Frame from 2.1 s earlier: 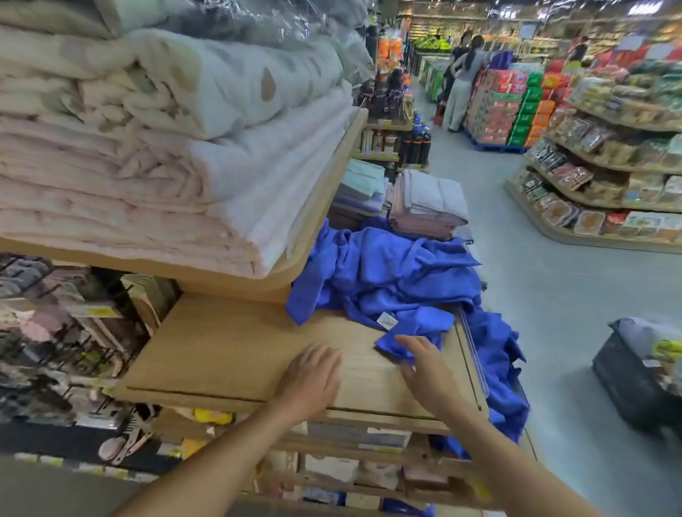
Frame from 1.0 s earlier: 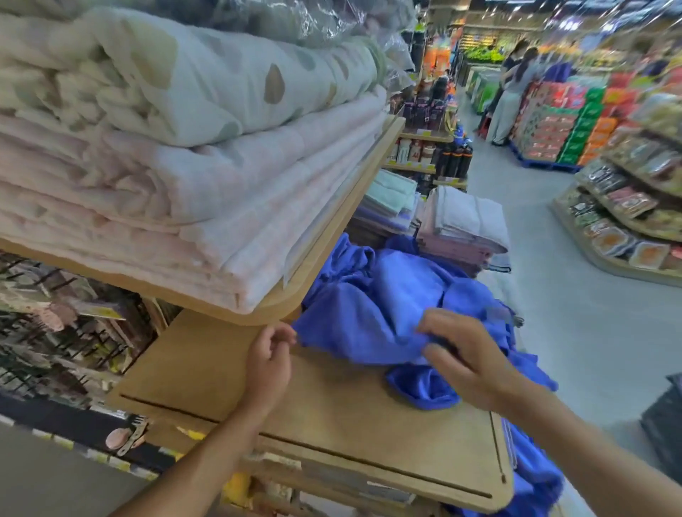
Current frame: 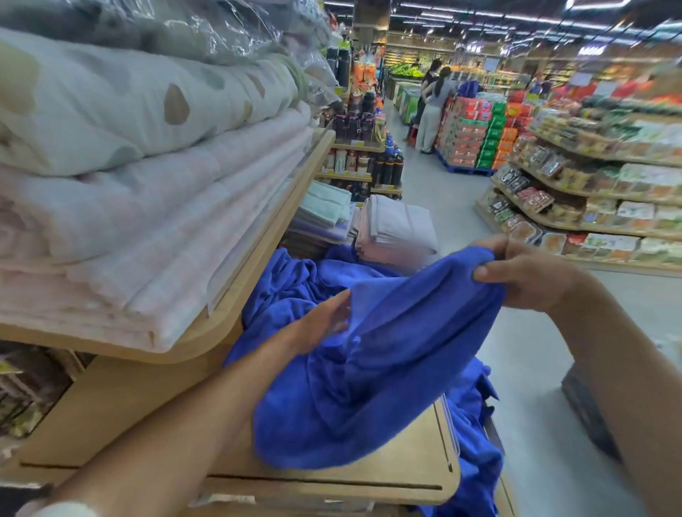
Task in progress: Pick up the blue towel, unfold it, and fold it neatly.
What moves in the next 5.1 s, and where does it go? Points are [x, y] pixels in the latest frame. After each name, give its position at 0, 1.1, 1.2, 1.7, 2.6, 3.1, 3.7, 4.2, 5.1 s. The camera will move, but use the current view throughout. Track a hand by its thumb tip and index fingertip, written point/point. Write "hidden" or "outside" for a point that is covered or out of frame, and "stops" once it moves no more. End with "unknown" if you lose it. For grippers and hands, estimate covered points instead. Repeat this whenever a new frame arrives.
blue towel: [384, 357] [344, 309] [340, 308] [372, 378] [361, 366] [360, 378] [361, 369] [352, 381] [357, 403]
left hand: [359, 300]/[378, 310] [262, 372]/[246, 365] [265, 368]/[263, 368] [280, 409]/[285, 405] [338, 441]/[327, 443] [294, 366]/[296, 360] [307, 295]/[310, 290] [330, 285]/[330, 284] [334, 312]/[334, 324]
right hand: [463, 282]/[461, 271] [308, 393]/[306, 379] [314, 378]/[311, 376] [449, 414]/[443, 415] [354, 414]/[353, 411] [367, 398]/[381, 424] [374, 399]/[375, 418] [358, 337]/[351, 344] [346, 337]/[359, 342]

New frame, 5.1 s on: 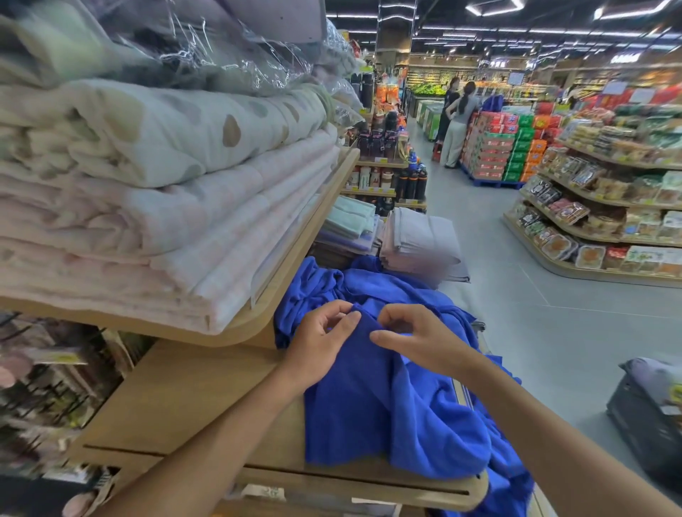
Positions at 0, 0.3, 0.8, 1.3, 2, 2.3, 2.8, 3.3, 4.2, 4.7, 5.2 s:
blue towel: [382, 394] [378, 375] [419, 278] [462, 247] [469, 256] [489, 313] [407, 437] [350, 427] [335, 405] stops
left hand: [360, 310]/[360, 322] [376, 279]/[382, 289] [450, 144]/[453, 157] [465, 66]/[467, 81] [394, 109]/[401, 124] [372, 211]/[388, 223] [298, 325]/[302, 335] [231, 348]/[243, 342] [225, 322]/[233, 315] [234, 415]/[239, 430] [242, 472]/[239, 491]
right hand: [372, 335]/[384, 340] [408, 324]/[419, 329] [501, 260]/[522, 271] [569, 259]/[598, 271] [628, 225]/[637, 212] [658, 232]/[648, 241] [521, 337]/[520, 346] [468, 362]/[478, 382] [424, 300]/[422, 305] [419, 403]/[417, 399] [409, 506]/[429, 493]

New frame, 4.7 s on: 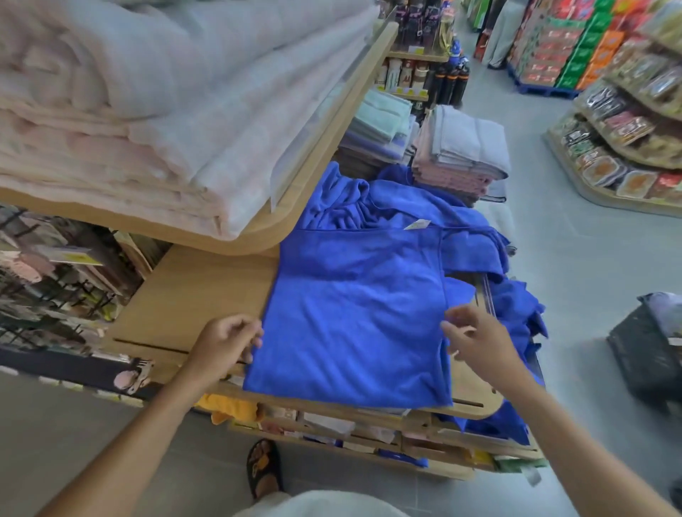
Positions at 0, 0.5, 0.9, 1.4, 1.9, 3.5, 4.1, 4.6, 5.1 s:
blue towel: [355, 317] [358, 316] [358, 317] [356, 318] [356, 325] [356, 333] [363, 298] [360, 320] [359, 336]
left hand: [255, 324]/[261, 338] [265, 373]/[263, 387] [254, 374]/[255, 380] [250, 376]/[251, 382] [246, 380]/[244, 401] unknown
right hand: [444, 325]/[444, 320] [425, 414]/[447, 405] [456, 410]/[445, 405] [448, 417]/[447, 417] [450, 423]/[444, 425] [431, 251]/[442, 245] [451, 201]/[455, 202] [476, 261]/[478, 256] [449, 380]/[448, 376]

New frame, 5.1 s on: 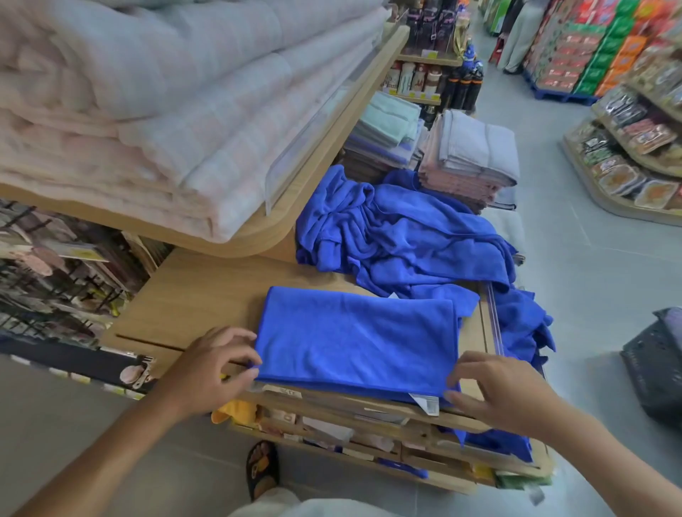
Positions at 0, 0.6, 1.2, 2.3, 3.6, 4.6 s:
blue towel: [357, 341] [332, 353] [309, 339] [307, 340] [252, 332] [268, 320]
left hand: [255, 370]/[257, 366] [302, 346]/[296, 311] [284, 323]/[284, 291] [286, 322]/[285, 288] [234, 321]/[237, 298] [285, 318]/[281, 287]
right hand: [447, 390]/[446, 386] [351, 370]/[354, 344] [292, 326]/[315, 301] [384, 346]/[401, 360] [275, 277]/[292, 273] [347, 331]/[356, 316]

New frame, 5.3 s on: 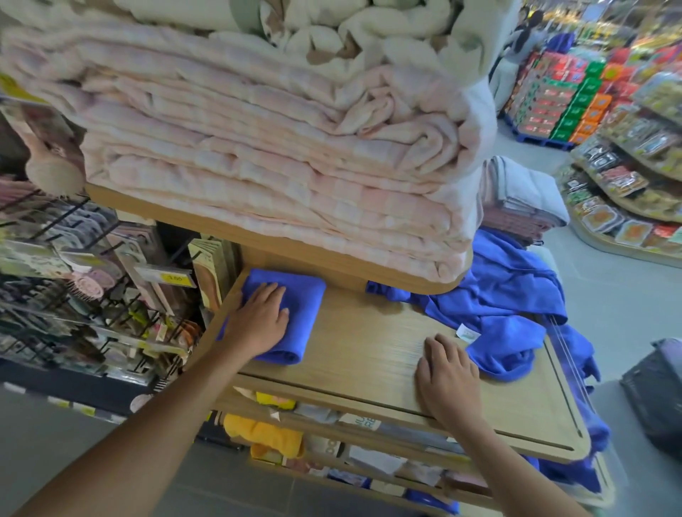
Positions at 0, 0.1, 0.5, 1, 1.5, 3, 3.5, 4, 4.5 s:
blue towel: [277, 314] [267, 314] [290, 321] stops
blue towel: [511, 277] [511, 277] [511, 277] [479, 251] [532, 248] [528, 367] [508, 357] [507, 357] [530, 348]
left hand: [284, 305]/[280, 283] [317, 302]/[318, 281] [412, 343]/[412, 328] [435, 326]/[432, 311] [436, 327]/[439, 322] [435, 395]/[449, 382] [428, 412]/[436, 403] [413, 285]/[402, 274] [501, 264]/[502, 259]
right hand: [425, 358]/[431, 341] [425, 358]/[430, 342] [464, 327]/[458, 322] [501, 258]/[502, 248] [561, 230]/[573, 241] [458, 448]/[462, 448] [514, 369]/[525, 373] [480, 377]/[483, 385] [480, 387]/[487, 397]

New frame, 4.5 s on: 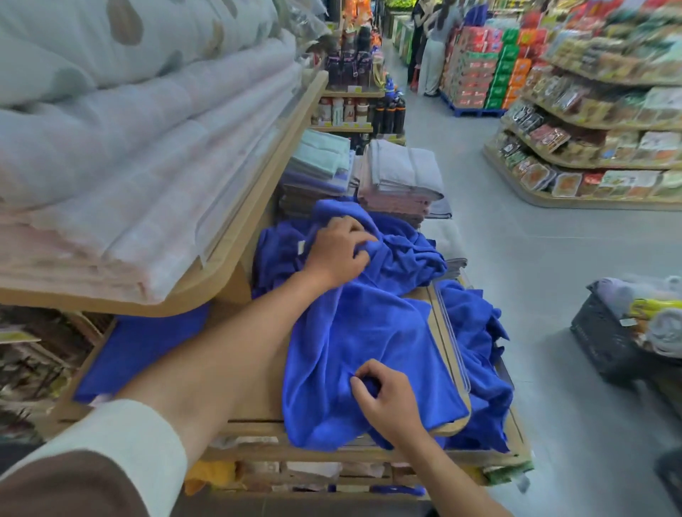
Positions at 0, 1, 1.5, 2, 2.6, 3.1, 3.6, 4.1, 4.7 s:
blue towel: [362, 336] [363, 339] [347, 337] [306, 351] [210, 337] [173, 268] [213, 329] [249, 315] [256, 351]
left hand: [362, 251]/[369, 244] [339, 220]/[339, 226] [352, 229]/[364, 246] [327, 250]/[330, 270] outside outside outside outside outside/[84, 131]
right hand: [354, 380]/[361, 389] [357, 362]/[357, 371] [349, 262]/[342, 264] [332, 245]/[335, 255] [337, 111]/[314, 130] [284, 177]/[367, 200] [378, 190]/[428, 191] [451, 288]/[475, 279] [545, 297]/[541, 265]

